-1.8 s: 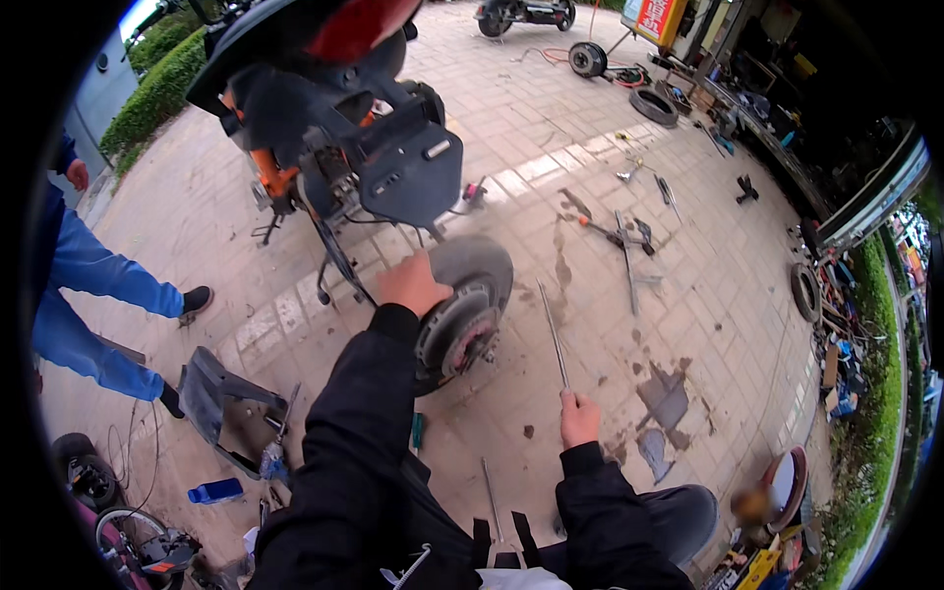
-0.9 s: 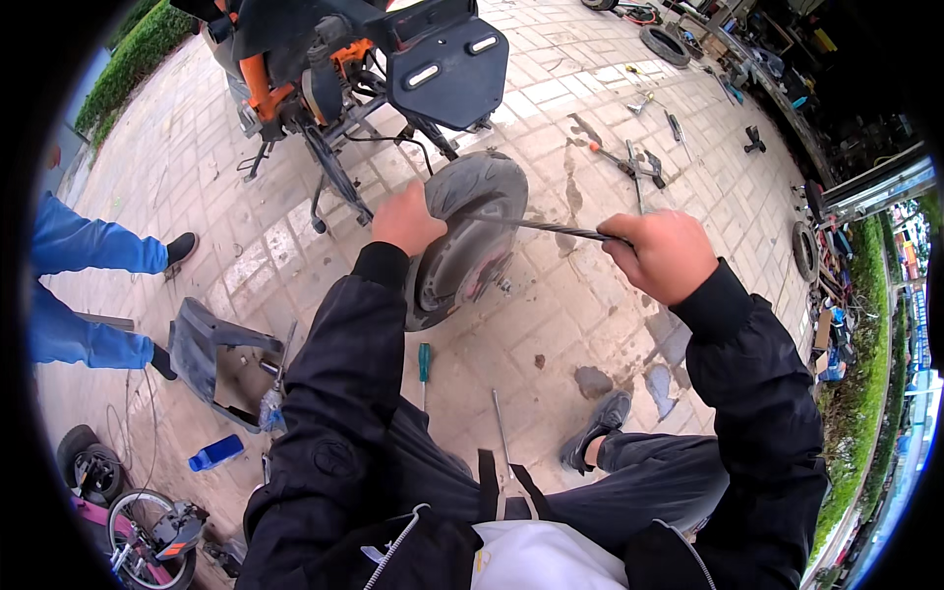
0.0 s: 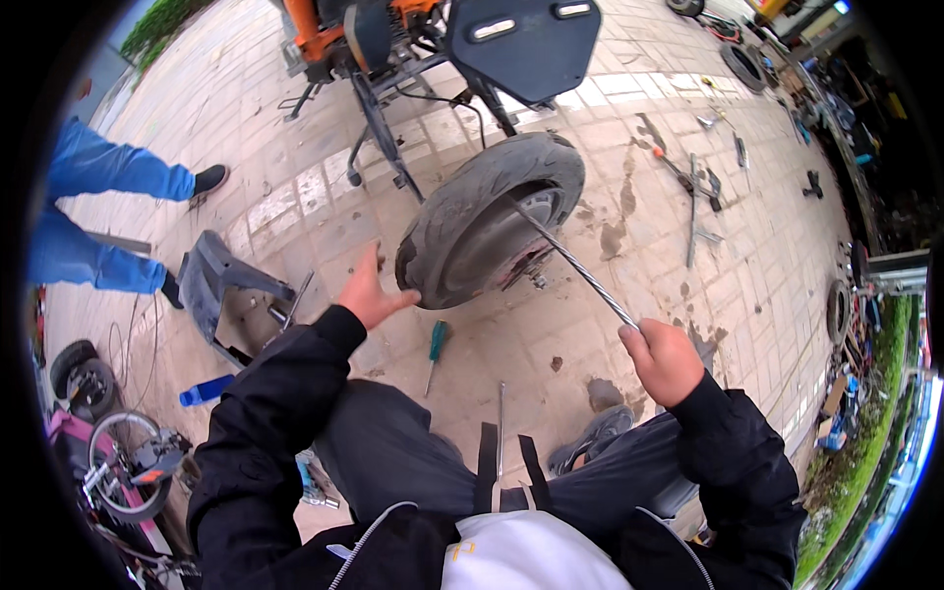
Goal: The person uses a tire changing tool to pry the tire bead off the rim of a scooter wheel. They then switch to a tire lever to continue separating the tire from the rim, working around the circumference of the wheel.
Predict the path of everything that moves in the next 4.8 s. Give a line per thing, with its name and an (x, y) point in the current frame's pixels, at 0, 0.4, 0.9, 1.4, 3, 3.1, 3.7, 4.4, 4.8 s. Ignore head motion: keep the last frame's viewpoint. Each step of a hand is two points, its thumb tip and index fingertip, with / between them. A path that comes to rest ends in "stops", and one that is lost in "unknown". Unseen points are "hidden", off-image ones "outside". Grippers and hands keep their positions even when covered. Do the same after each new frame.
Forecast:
long twisted steel pry bar: (581, 270) (585, 261) (602, 250) (581, 267) (527, 303) (526, 304) (593, 292) (623, 219) (556, 276)
left hand: (420, 297)/(381, 241) (443, 319)/(397, 283) (450, 300)/(419, 265) (448, 292)/(423, 270) (447, 284)/(417, 263) (447, 284)/(417, 263) (446, 275)/(418, 255) stops
right hand: (627, 333)/(644, 352) (649, 325)/(662, 348) (661, 312)/(679, 336) (626, 348)/(634, 368) (529, 362)/(531, 375) (529, 362)/(531, 375) (640, 354)/(642, 384) (684, 262)/(712, 296) (589, 343)/(593, 363)

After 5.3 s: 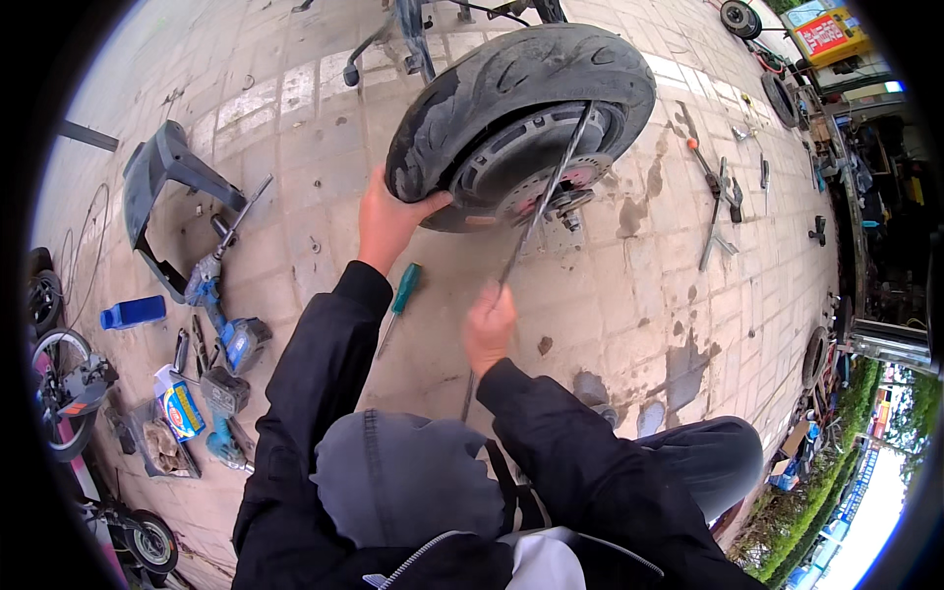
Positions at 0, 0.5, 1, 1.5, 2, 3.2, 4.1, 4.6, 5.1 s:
long twisted steel pry bar: (546, 199) (538, 175) (506, 185) stops
short steel tire lever: (468, 395) (468, 395) (468, 395) (472, 432) (626, 386) (683, 284) (696, 221) (694, 180) (681, 215)
left hand: (443, 202)/(403, 172) (448, 198)/(408, 165) (398, 318)/(379, 298) (421, 365)/(409, 348) (546, 81)/(515, 26) (583, 79)/(522, 19) (567, 74)/(518, 19) (559, 77)/(521, 26) (556, 76)/(516, 26)
right hand: (485, 287)/(479, 300) (453, 228)/(458, 228) (464, 306)/(474, 304) (456, 413)/(458, 411) (569, 354)/(570, 348) (615, 299)/(602, 306) (632, 236)/(626, 251) (642, 191)/(643, 201) (588, 248)/(574, 274)

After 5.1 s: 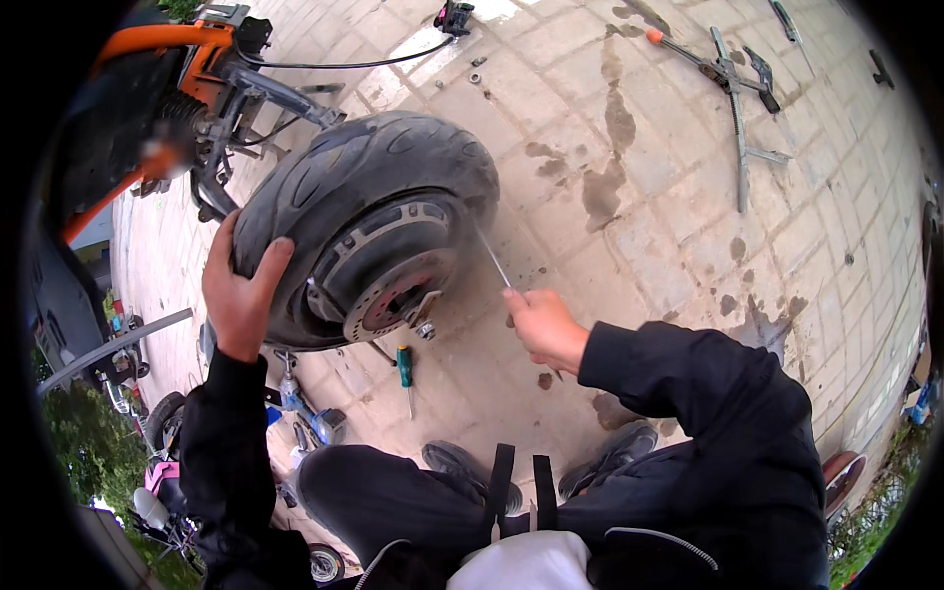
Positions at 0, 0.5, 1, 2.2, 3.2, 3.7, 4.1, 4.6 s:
scooter wheel with black tire: (369, 232) (365, 226) (364, 232) (388, 216) (402, 215) (409, 209) stops
short steel tire lever: (504, 280) (536, 250) (533, 216) (571, 227) (490, 218) (466, 252) (469, 237) (464, 255)
left hand: (283, 244)/(246, 214) (279, 233)/(243, 207) (277, 243)/(245, 212) (293, 227)/(248, 204) (305, 230)/(254, 208) (311, 227)/(264, 201) (296, 232)/(256, 200) (309, 238)/(265, 193)
right hand: (516, 289)/(519, 317) (551, 262)/(563, 273) (544, 216)/(568, 216) (585, 246)/(598, 253) (517, 242)/(543, 246) (494, 283)/(505, 309) (500, 272)/(508, 292) (485, 291)/(486, 300)

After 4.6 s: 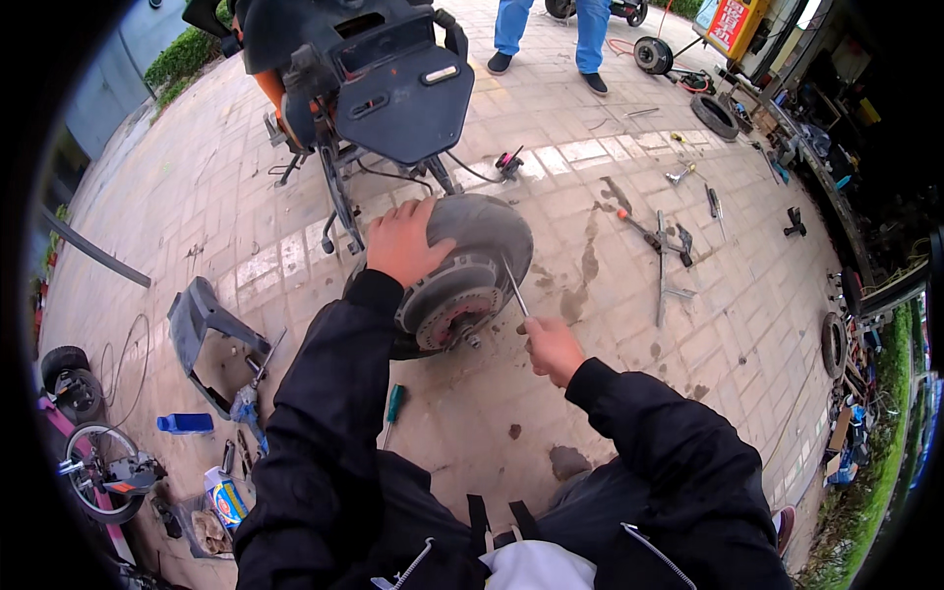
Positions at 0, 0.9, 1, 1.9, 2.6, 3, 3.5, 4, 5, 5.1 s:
short steel tire lever: (519, 298) (456, 292) (457, 291) (464, 288) (457, 291) (446, 295) stops
left hand: (447, 244)/(431, 202) (453, 241)/(437, 200) (457, 240)/(440, 198) (423, 327)/(420, 315) (413, 344)/(406, 342) (400, 346)/(368, 339) (394, 345)/(333, 308) (396, 343)/(336, 300) (401, 353)/(398, 340) (400, 350)/(394, 348)
right hand: (529, 320)/(520, 333) (389, 323)/(382, 349) (391, 322)/(382, 347) (406, 334)/(414, 355) (707, 187)/(684, 186) (727, 209)/(702, 197) (706, 197)/(683, 192) (705, 193)/(687, 192) (700, 216)/(685, 219) (692, 214)/(677, 217)

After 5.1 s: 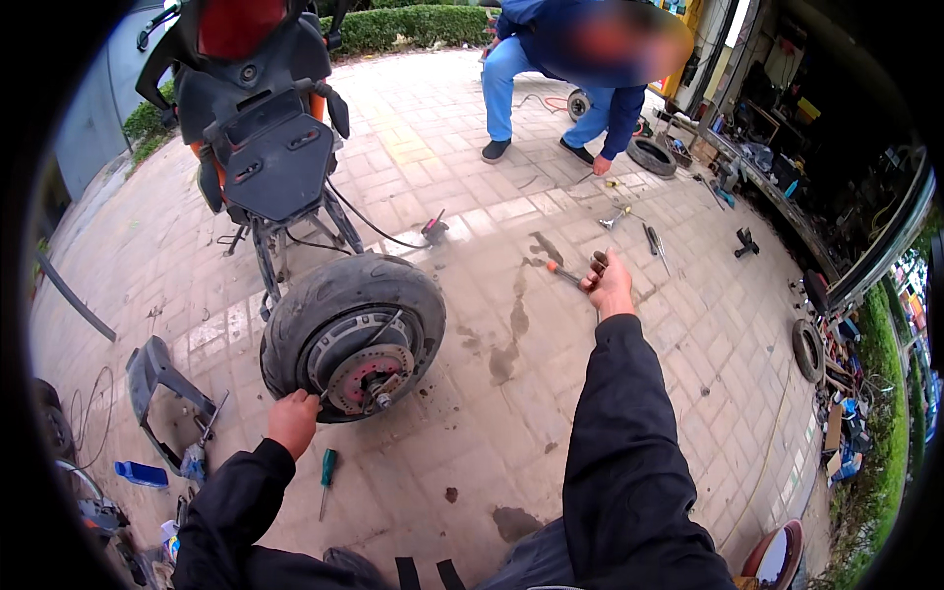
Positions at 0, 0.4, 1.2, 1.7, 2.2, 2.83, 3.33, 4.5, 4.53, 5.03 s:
long dark steel tire iron: hidden hidden hidden (605, 66) (507, 370) (505, 418) (493, 440) (417, 257) (414, 254) (427, 315)
left hand: (319, 411)/(314, 409) (324, 407)/(316, 406) (328, 405)/(327, 409) (333, 406)/(334, 407) (338, 405)/(330, 400) (319, 407)/(315, 400) (318, 408)/(310, 408) (337, 409)/(331, 409) stops
right hand: (610, 248)/(596, 254) (603, 233)/(595, 239) (615, 107)/(625, 76) (619, 95)/(610, 84) (488, 365)/(498, 367) (517, 432)/(517, 431) (491, 438)/(490, 442) (436, 237)/(445, 233) (433, 234)/(443, 230) (439, 319)/(442, 314)

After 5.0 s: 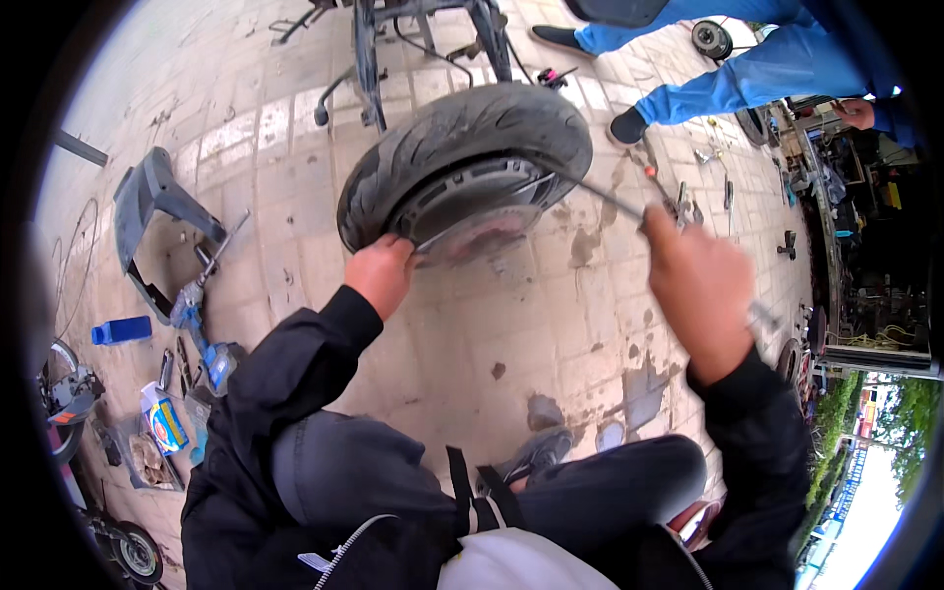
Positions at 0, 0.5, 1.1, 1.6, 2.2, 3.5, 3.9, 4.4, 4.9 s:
short steel tire lever: (484, 211) (482, 212) (482, 211) (475, 209) (473, 208) (518, 256) (537, 241) (535, 242) (561, 217)
long dark steel tire iron: (627, 211) (531, 262) (445, 250) (417, 220) (420, 227) (443, 212) (432, 217) (434, 228) (441, 228)
left hand: (412, 259)/(403, 258) (415, 259)/(408, 256) (424, 268)/(402, 262) (396, 261)/(389, 253) (398, 262)/(386, 259) (409, 275)/(395, 276) (399, 273)/(380, 275) (395, 267)/(349, 214) (411, 266)/(372, 228)
right hand: (658, 232)/(661, 227) (544, 316)/(548, 300) (386, 304)/(386, 292) (340, 301)/(337, 280) (365, 285)/(360, 274) (526, 244)/(505, 259) (526, 267)/(509, 284) (523, 265)/(515, 276) (552, 252)/(543, 260)

